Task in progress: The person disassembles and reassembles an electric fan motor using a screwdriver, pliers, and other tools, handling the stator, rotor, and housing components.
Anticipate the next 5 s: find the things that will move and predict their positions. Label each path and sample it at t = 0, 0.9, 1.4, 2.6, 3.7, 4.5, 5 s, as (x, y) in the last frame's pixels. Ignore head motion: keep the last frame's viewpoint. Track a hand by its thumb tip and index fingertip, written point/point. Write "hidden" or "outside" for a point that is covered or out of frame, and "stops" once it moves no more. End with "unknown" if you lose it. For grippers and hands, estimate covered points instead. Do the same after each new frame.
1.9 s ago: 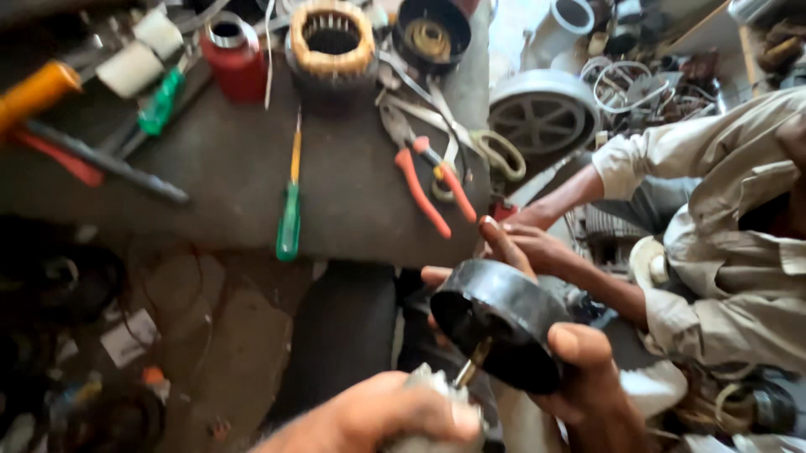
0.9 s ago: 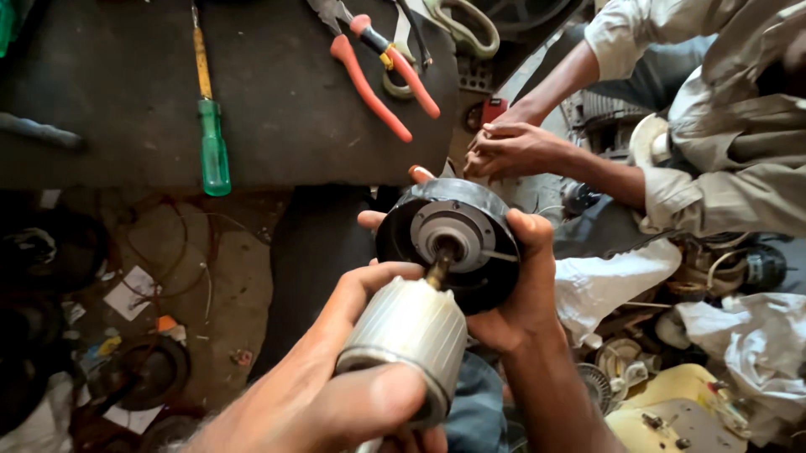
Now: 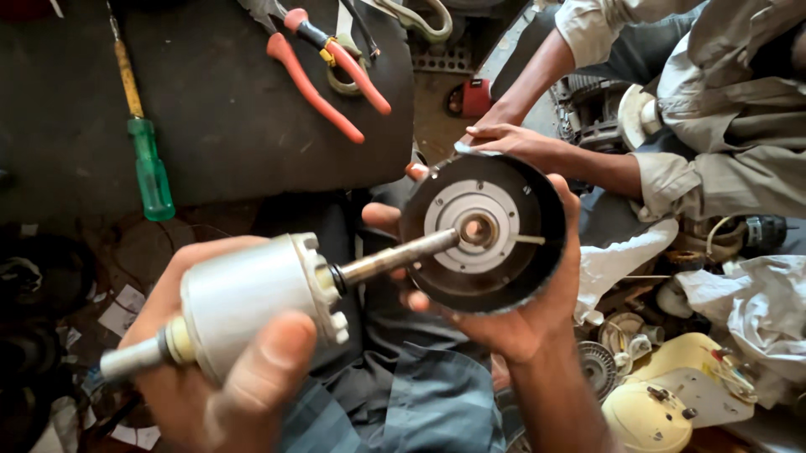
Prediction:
silver motor rotor with shaft: (256, 306) (339, 348) (384, 358) (416, 375) (393, 352) (282, 356) (210, 344)
black motor end cover with green sticker and silver bearing plate: (482, 232) (467, 254) (458, 254) (453, 259) (452, 247) (463, 233) (449, 231)
left hand: (295, 318)/(273, 257) (425, 347)/(325, 262) (429, 384)/(358, 266) (361, 381)/(365, 287) (431, 369)/(362, 272) (352, 377)/(290, 280) (234, 345)/(225, 302)
right hand: (567, 169)/(415, 165) (562, 198)/(421, 166) (537, 222)/(429, 195) (543, 231)/(410, 192) (525, 202)/(425, 186) (517, 218)/(433, 185) (393, 277)/(572, 142)

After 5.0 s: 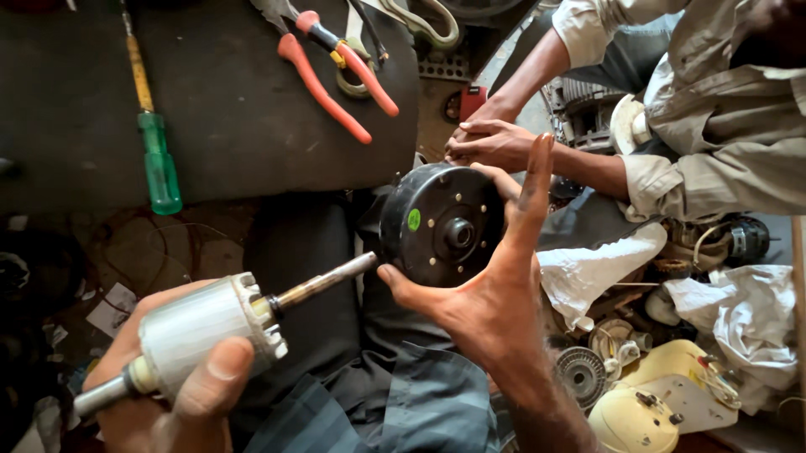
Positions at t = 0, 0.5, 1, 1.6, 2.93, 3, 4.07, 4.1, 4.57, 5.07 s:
silver motor rotor with shaft: (210, 336) (215, 276) (208, 167) (220, 160) (105, 178) (82, 182) (237, 249) (272, 249) (426, 268) (481, 246)
black motor end cover with green sticker and silver bearing plate: (443, 226) (477, 237) (462, 224) (465, 204) (305, 129) (295, 123) (218, 85) stops
left hand: (235, 336)/(224, 295) (262, 288)/(218, 244) (271, 164)/(170, 128) (274, 174)/(163, 118) (129, 185)/(88, 149) (103, 187)/(80, 153) (239, 283)/(259, 215) (268, 265)/(291, 210) (432, 224)/(454, 211) (407, 284)/(429, 248)
right hand: (389, 271)/(560, 142) (425, 277)/(570, 153) (454, 252)/(538, 150) (480, 190)/(462, 154) (248, 202)/outside (239, 197)/outside (316, 249)/(351, 111) (343, 240)/(378, 123) (477, 189)/(462, 181) (471, 163)/(454, 178)

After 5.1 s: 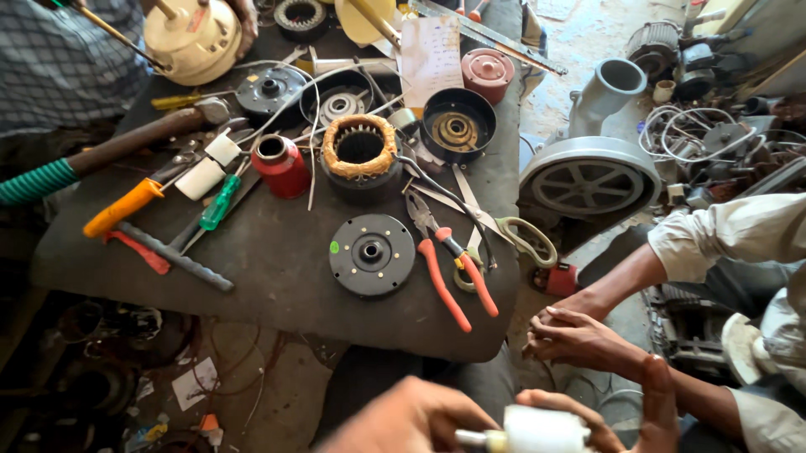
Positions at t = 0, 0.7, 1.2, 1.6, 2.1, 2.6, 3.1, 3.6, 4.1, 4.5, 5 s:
silver motor rotor with shaft: (544, 433) outside outside outside outside outside outside outside outside outside outside
black motor end cover with brass bearing plate: (457, 125) (459, 122) (514, 313) (499, 426) outside outside outside outside outside outside hidden
left hand: outside/(499, 438) (482, 166)/(444, 63) (532, 371)/(493, 249) outside/(467, 381) outside/(477, 438) outside outside/(468, 416) outside/(479, 426) outside/(535, 396) outside outside
right hand: (548, 344)/(529, 352) (554, 367)/(541, 363) (536, 377)/(516, 364) outside outside outside outside/(570, 414) outside/(554, 379) outside outside outside

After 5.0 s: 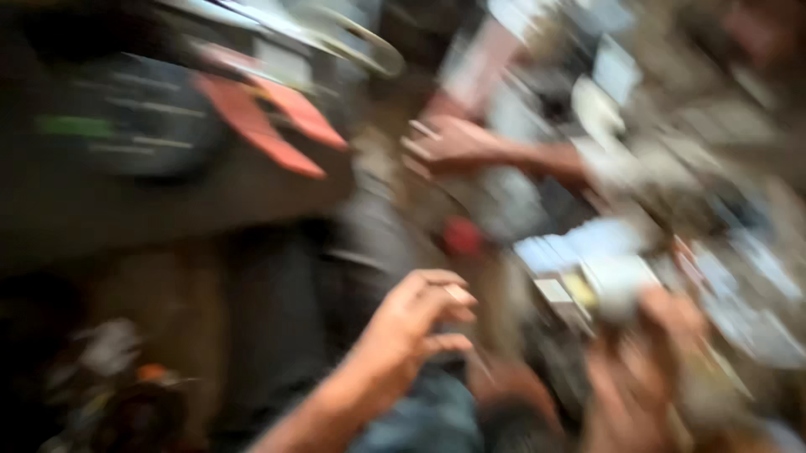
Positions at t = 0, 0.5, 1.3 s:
silver motor rotor with shaft: (617, 287) (444, 222) hidden
left hand: (455, 296)/(463, 287) outside outside
right hand: (590, 223)/(597, 183) (409, 183)/(399, 199) (406, 178)/(405, 174)

